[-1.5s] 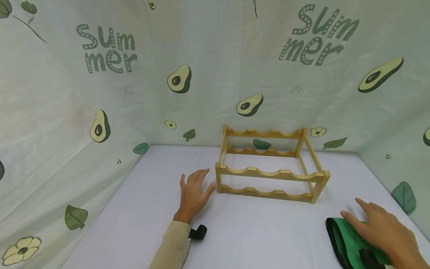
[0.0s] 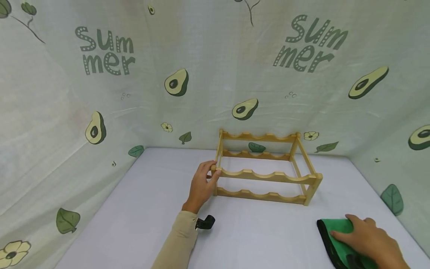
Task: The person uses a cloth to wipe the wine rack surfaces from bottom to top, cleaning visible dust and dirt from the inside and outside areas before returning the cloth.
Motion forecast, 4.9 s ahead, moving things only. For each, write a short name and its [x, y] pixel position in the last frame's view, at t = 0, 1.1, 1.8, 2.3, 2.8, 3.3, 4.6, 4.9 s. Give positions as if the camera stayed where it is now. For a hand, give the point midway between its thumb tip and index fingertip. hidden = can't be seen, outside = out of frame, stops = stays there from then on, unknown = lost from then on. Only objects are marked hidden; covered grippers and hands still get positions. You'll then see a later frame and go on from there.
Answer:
green cloth with black trim: [341, 242] [328, 234] [322, 228] [315, 221] [295, 212] [283, 206] [275, 212] [271, 210]
right hand: [347, 233] [331, 223] [325, 218] [319, 214] [300, 205] [289, 200] [282, 204] [276, 201]

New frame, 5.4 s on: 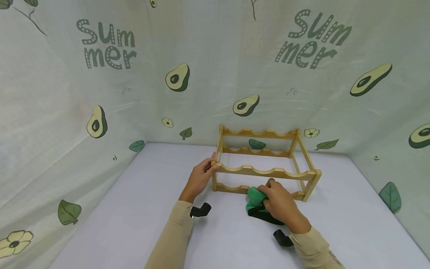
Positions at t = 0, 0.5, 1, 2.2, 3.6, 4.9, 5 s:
green cloth with black trim: [260, 204] [250, 203] [232, 201] [217, 199] [216, 182] [244, 183] [247, 183]
right hand: [265, 196] [255, 195] [236, 195] [223, 192] [227, 177] [257, 179] [259, 179]

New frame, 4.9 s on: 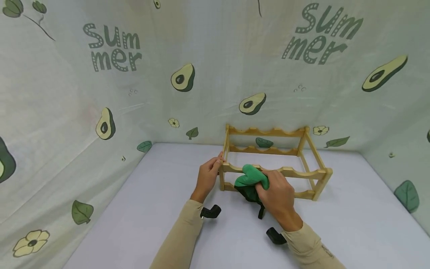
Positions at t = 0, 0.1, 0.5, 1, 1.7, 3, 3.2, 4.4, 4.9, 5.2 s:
green cloth with black trim: [251, 183] [254, 183] [263, 184] [281, 184] [313, 183] [320, 218] [319, 217] [316, 211] [316, 203] [319, 203]
right hand: [264, 179] [267, 179] [277, 179] [296, 178] [334, 179] [327, 211] [330, 209] [323, 221] [328, 208] [330, 201]

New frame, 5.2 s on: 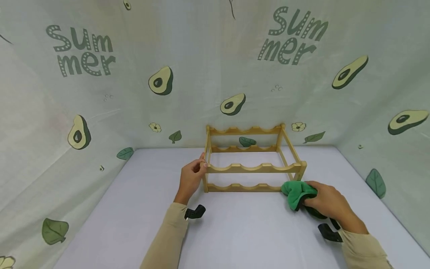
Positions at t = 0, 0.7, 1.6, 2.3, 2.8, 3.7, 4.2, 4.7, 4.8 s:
green cloth with black trim: [300, 197] [307, 186] [317, 183] [314, 149] [282, 148] [272, 168] [265, 169] [252, 167] [248, 167]
wooden wine rack: [251, 159] [251, 159] [250, 160] [254, 166] [256, 170] [256, 175] stops
left hand: [208, 165] [208, 165] [207, 167] [209, 173] [209, 178] [208, 184] stops
right hand: [310, 194] [318, 185] [327, 183] [321, 149] [286, 149] [280, 160] [270, 161] [258, 166] [256, 167]

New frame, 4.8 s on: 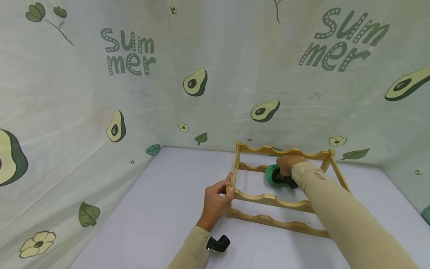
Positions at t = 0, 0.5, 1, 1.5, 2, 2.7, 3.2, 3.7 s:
green cloth with black trim: [277, 176] [262, 175] [247, 172] [252, 184] [252, 199] [254, 204] [256, 203] [273, 208]
right hand: [286, 178] [265, 173] [246, 173] [244, 188] [244, 199] [242, 204] [254, 207] [270, 209]

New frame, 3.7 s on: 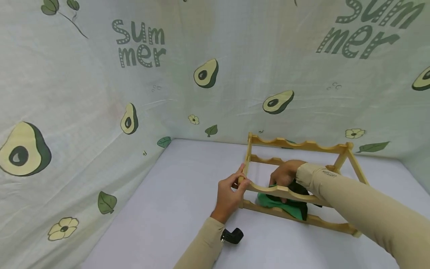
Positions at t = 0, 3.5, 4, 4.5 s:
green cloth with black trim: [286, 203] hidden [331, 165] [339, 161]

